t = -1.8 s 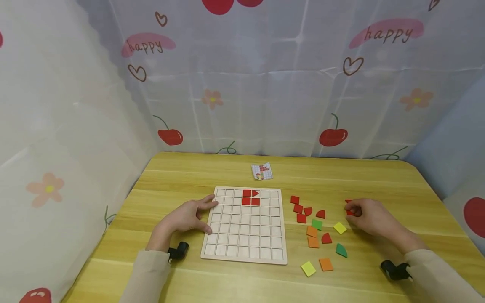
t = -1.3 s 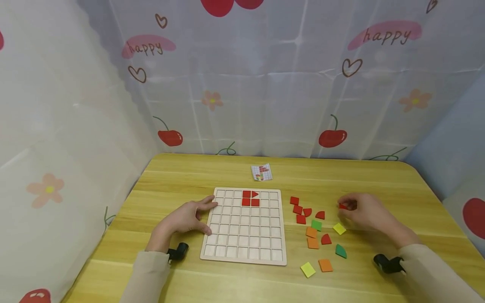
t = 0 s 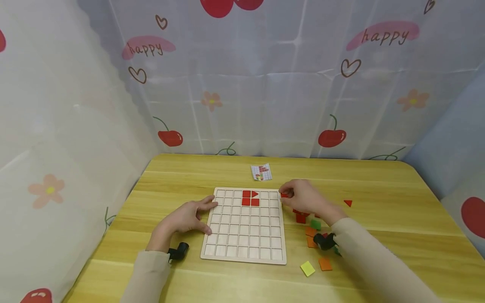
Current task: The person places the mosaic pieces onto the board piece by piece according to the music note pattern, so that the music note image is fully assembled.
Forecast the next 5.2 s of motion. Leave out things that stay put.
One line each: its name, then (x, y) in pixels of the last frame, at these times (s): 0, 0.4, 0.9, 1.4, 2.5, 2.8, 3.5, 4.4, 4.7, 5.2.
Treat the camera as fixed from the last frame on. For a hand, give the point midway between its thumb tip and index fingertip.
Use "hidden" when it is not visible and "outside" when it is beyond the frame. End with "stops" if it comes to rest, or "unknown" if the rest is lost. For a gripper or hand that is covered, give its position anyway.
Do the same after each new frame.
red triangle tile: (284, 194) (271, 197) (265, 199) hidden (263, 202) stops
right hand: (282, 197) (268, 201) (262, 202) (262, 202) (262, 202) (264, 200) (282, 199) (296, 209) (295, 201) (293, 199)

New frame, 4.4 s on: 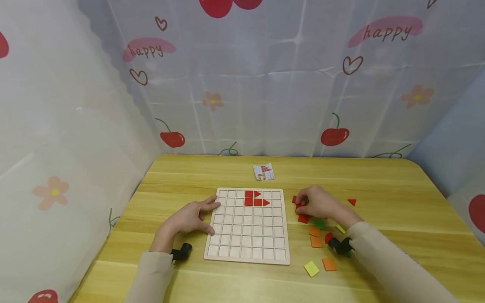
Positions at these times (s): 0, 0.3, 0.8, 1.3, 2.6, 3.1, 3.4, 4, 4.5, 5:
red square tile: (295, 199) (296, 199) (297, 198) (297, 197) (261, 199) (249, 207) stops
right hand: (299, 209) (298, 201) (296, 199) (298, 198) (262, 200) (250, 210) stops

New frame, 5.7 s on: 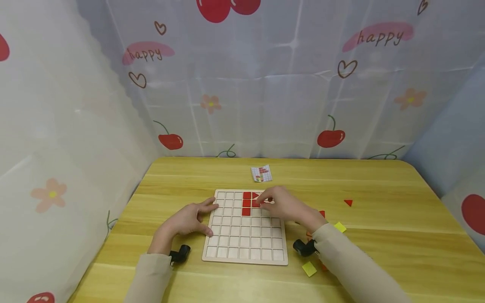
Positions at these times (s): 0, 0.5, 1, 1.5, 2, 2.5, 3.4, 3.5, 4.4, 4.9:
red square tile: hidden hidden (301, 211) (298, 208) (294, 205) (278, 203) (259, 210) (258, 210) stops
right hand: (260, 206) (285, 206) (302, 212) (299, 210) (294, 206) (278, 204) (260, 210) (260, 211) (256, 213) (256, 213)

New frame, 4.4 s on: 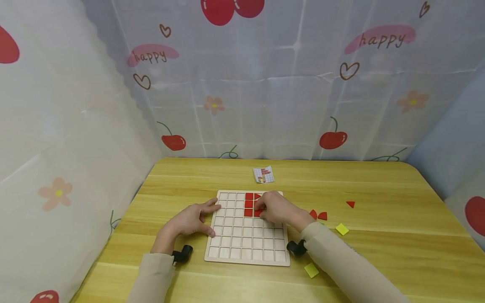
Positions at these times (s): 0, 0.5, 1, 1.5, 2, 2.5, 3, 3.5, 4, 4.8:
red square tile: (302, 222) (302, 222) (302, 222) (302, 222) (302, 222) (302, 222) (302, 221) (300, 221) (292, 216) (270, 211)
right hand: (259, 213) (258, 213) (258, 213) (258, 212) (270, 211) (288, 215) (300, 222) (301, 223) (292, 218) (271, 212)

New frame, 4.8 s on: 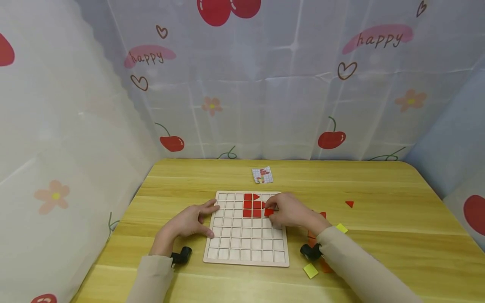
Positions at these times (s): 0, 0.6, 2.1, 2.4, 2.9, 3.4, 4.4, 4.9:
right hand: (270, 213) (267, 213) (270, 214) (272, 215) (291, 213) (324, 200) (347, 202) (348, 202)

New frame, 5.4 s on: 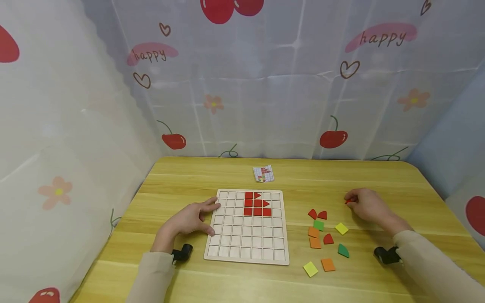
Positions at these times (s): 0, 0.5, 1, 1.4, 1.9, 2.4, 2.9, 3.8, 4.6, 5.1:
red triangle tile: (348, 201) (342, 200) (325, 198) (308, 203) (291, 210) (280, 212) (276, 212) stops
right hand: (349, 203) (342, 201) (325, 200) (307, 205) (291, 211) (280, 214) (277, 212) (285, 211) (309, 225) (314, 231)

